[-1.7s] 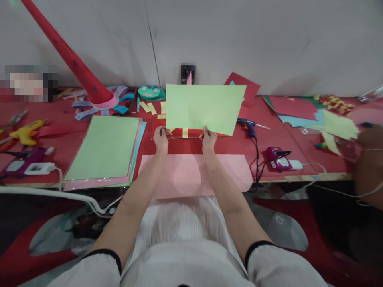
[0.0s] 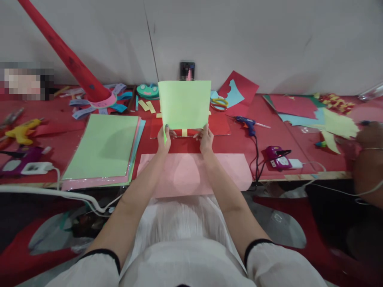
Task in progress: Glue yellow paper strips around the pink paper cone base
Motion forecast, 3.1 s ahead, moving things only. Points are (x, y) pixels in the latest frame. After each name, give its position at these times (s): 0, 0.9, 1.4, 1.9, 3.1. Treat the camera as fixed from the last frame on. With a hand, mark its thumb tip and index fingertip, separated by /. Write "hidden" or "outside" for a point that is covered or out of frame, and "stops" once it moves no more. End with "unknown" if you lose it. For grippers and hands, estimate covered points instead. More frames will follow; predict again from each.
light green paper sheet: (185, 104) (181, 114) (191, 110) (186, 110) (177, 110)
right hand: (207, 123)/(198, 131) (185, 131)/(185, 141) (188, 127)/(188, 137) (187, 129)/(188, 141) (196, 123)/(190, 138)

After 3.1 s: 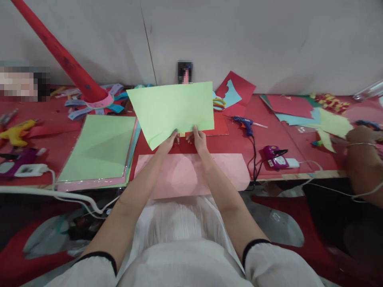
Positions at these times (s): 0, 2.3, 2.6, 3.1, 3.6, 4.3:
light green paper sheet: (175, 110) (185, 119) (178, 109) (167, 104) (177, 123) (179, 114)
scissors with yellow and orange handles: (218, 102) (211, 85) (214, 86) (204, 124) (203, 129) (213, 128)
left hand: (178, 128)/(179, 139) (181, 134)/(182, 139) (177, 128)/(177, 126) (163, 122)/(163, 125) (165, 131)/(165, 134) (166, 125)/(167, 127)
right hand: (194, 124)/(188, 139) (214, 99)/(218, 97) (210, 98)/(215, 101) (200, 129)/(203, 135) (197, 137)/(202, 141) (206, 137)/(212, 140)

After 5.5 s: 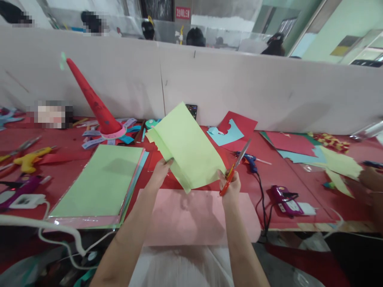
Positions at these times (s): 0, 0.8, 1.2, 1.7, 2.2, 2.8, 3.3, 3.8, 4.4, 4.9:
light green paper sheet: (187, 147) (189, 155) (187, 159) (187, 157) (191, 158) (188, 153) (193, 152) (191, 154) (195, 151) (186, 134)
scissors with yellow and orange handles: (233, 169) (232, 170) (229, 172) (227, 173) (225, 172) (223, 170) (226, 170) (208, 173) (230, 171) (217, 172)
left hand: (174, 159)/(175, 159) (171, 153)/(171, 150) (162, 145)/(161, 143) (163, 145)/(163, 143) (182, 168)/(180, 164) (178, 166)/(178, 166) (182, 169)/(181, 168) (177, 165)/(176, 164) (180, 170)/(183, 166) (174, 150)/(175, 147)

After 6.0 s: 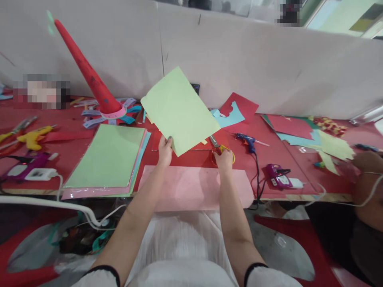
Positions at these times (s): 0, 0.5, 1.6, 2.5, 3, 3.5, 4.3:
light green paper sheet: (180, 112) (188, 121) (188, 122) (182, 125) (187, 138) (195, 130) (200, 128)
scissors with yellow and orange handles: (218, 147) (224, 153) (236, 151) stops
left hand: (172, 136)/(171, 132) (175, 141)/(175, 139) (178, 142)/(177, 137) (183, 140)/(182, 134) (182, 141)/(180, 140) (165, 134)/(172, 129) (170, 137)/(168, 134)
right hand: (215, 152)/(220, 149) (217, 152)/(215, 145) (203, 152)/(200, 156) (204, 153)/(204, 150) (209, 150)/(209, 139) (207, 151)/(210, 141) (219, 148)/(229, 138)

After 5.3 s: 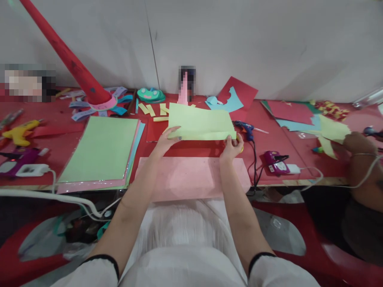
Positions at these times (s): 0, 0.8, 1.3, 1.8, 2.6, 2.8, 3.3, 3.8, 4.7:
light green paper sheet: (200, 123) (191, 120) (189, 116) (191, 124) (209, 115) (210, 115) (193, 126) (199, 122) (211, 117)
left hand: (181, 137)/(180, 127) (176, 131)/(174, 126) (184, 134)/(183, 132) (192, 145)/(192, 148) (168, 125)/(170, 132) (179, 130)/(178, 135) (192, 145)/(192, 143) (189, 142)/(187, 140) (173, 134)/(175, 134)
right hand: (230, 135)/(239, 133) (220, 133)/(219, 131) (204, 140)/(202, 139) (195, 144)/(195, 145) (203, 137)/(202, 142) (204, 137)/(203, 142) (197, 143)/(197, 146) (199, 139)/(200, 146) (207, 135)/(207, 141)

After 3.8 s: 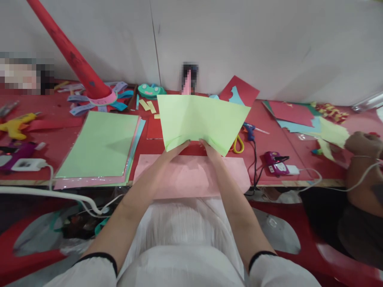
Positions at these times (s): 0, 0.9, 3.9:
light green paper sheet: (200, 120) (213, 116) (205, 119)
left hand: (190, 140)/(188, 138) (174, 131)/(176, 132) (188, 139)/(185, 148)
right hand: (200, 137)/(201, 144) (208, 134)/(207, 140) (200, 140)/(199, 142)

